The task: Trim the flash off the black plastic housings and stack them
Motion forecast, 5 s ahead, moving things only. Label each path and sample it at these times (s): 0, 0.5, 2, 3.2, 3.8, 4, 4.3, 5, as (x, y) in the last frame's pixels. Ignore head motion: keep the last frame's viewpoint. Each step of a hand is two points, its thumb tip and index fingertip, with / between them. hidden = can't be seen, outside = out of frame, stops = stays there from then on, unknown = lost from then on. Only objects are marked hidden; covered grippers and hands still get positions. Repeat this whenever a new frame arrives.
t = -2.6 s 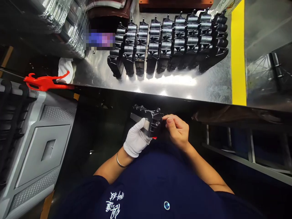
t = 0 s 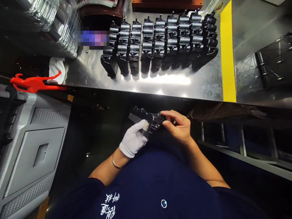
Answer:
black plastic housing: (146, 120) (145, 120) (144, 121) (135, 117) (130, 115) (130, 116) (130, 116) (135, 118)
thin trimming knife: (171, 119) (165, 120) (175, 112) (170, 121) (169, 126) stops
left hand: (142, 123)/(146, 117) (140, 117)/(146, 111) (146, 121)/(148, 115) (143, 117)/(141, 112) (142, 117)/(141, 111) (143, 116)/(142, 111) (143, 117)/(143, 113) (143, 118)/(144, 114)
right hand: (163, 122)/(159, 117) (160, 121)/(156, 115) (174, 108)/(168, 108) (162, 115)/(159, 112) (157, 120)/(154, 122) (157, 120)/(155, 121) (156, 120)/(154, 124) (156, 120)/(155, 127)

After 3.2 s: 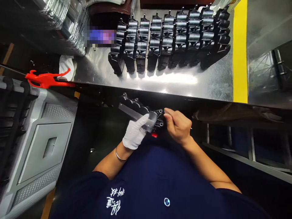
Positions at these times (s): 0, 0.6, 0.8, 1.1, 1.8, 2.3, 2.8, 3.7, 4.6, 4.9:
black plastic housing: (141, 114) (136, 113) (135, 113) (135, 113) (140, 116) (137, 114) (144, 118) (142, 114) (151, 120) (155, 122)
thin trimming knife: (176, 120) (175, 125) (175, 125) (176, 126) (174, 126) (177, 127) (183, 127) (184, 127) (187, 121) (184, 128)
left hand: (148, 115)/(147, 110) (148, 114)/(146, 109) (148, 114)/(147, 109) (148, 115)/(148, 111) (148, 116)/(149, 112) (150, 117)/(149, 112) (150, 117)/(151, 116) (150, 116)/(151, 113) (154, 119)/(159, 120) (155, 119)/(160, 121)
right hand: (167, 114)/(164, 111) (163, 119)/(159, 121) (163, 118)/(160, 120) (162, 118)/(159, 122) (161, 119)/(160, 125) (161, 120)/(161, 127) (170, 126)/(172, 133) (165, 138)/(171, 136) (162, 138)/(175, 131) (165, 139)/(162, 131)

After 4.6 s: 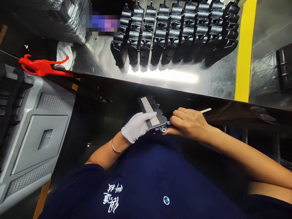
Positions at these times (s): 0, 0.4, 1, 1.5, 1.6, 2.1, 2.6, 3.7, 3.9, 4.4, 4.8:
black plastic housing: (152, 114) (156, 116) (154, 125) (156, 132) (156, 135) (157, 127) (157, 129) (156, 129) (157, 132) (156, 131) (154, 126)
thin trimming knife: (189, 116) (186, 122) (182, 117) (177, 124) (175, 119) (174, 120) (173, 121) (176, 126) (178, 131) (176, 130) (176, 125)
left hand: (156, 114)/(160, 114) (156, 113)/(162, 115) (157, 109)/(155, 117) (163, 120)/(159, 127) (164, 122)/(160, 128) (160, 113)/(157, 119) (161, 115)/(157, 121) (161, 115)/(156, 121) (163, 119)/(159, 124) (162, 119)/(158, 124) (157, 110)/(154, 118)
right hand: (163, 132)/(176, 126) (166, 133)/(163, 125) (168, 116)/(163, 114) (166, 122)/(164, 125) (165, 120)/(164, 122) (168, 117)/(170, 127) (169, 120)/(175, 130) (170, 124)/(175, 135) (174, 131)/(176, 142) (164, 138)/(178, 138) (164, 129)/(172, 131)

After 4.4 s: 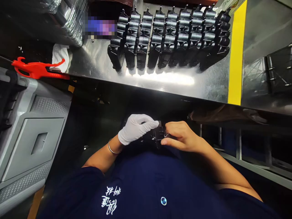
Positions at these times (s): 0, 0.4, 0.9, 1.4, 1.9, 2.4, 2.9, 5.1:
black plastic housing: (153, 134) (151, 130) (152, 127) (148, 127) (148, 127) (146, 130) (149, 126) (236, 35)
thin trimming knife: (172, 133) (172, 128) (173, 127) (176, 121) (177, 121) (175, 124) (173, 124) (250, 77)
left hand: (158, 122)/(155, 127) (154, 114)/(151, 121) (155, 112)/(151, 120) (151, 105)/(149, 117) (151, 106)/(149, 118) (150, 108)/(148, 119) (151, 106)/(148, 118) (150, 107)/(148, 111)
right hand: (161, 141)/(174, 141) (161, 132)/(168, 134) (161, 130)/(170, 134) (165, 119)/(163, 120) (165, 119)/(163, 120) (163, 121)/(163, 127) (165, 124)/(164, 130) (254, 57)/(245, 63)

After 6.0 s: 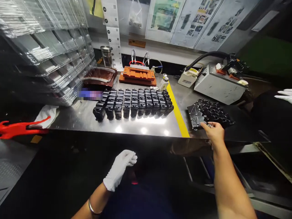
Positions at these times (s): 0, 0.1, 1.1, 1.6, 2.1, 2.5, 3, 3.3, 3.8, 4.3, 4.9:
black plastic housing: (191, 123) (188, 127) (134, 153) (134, 153) (134, 152) (134, 152) (135, 149) stops
thin trimming knife: (207, 139) (202, 149) (153, 137) (154, 138) (155, 140) (154, 140) (156, 142) (156, 144) (156, 146) (155, 148) (154, 152)
left hand: (136, 153)/(135, 157) (140, 152)/(139, 156) (131, 156)/(130, 152) (131, 155)/(130, 152) (130, 155)/(130, 153) (130, 155)/(130, 153) (131, 152)/(130, 151) stops

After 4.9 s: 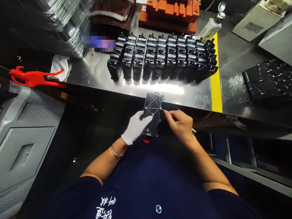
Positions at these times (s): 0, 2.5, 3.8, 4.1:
black plastic housing: (152, 114) (139, 113) (122, 110) (118, 102)
thin trimming knife: (179, 120) (169, 125) (153, 118) (158, 122)
left hand: (152, 117)/(150, 114) (145, 123)/(143, 117) (135, 106)/(123, 98) (128, 104)/(121, 97)
right hand: (165, 113)/(165, 116) (157, 123)/(158, 111) (154, 121)/(151, 120) (157, 125)/(156, 121)

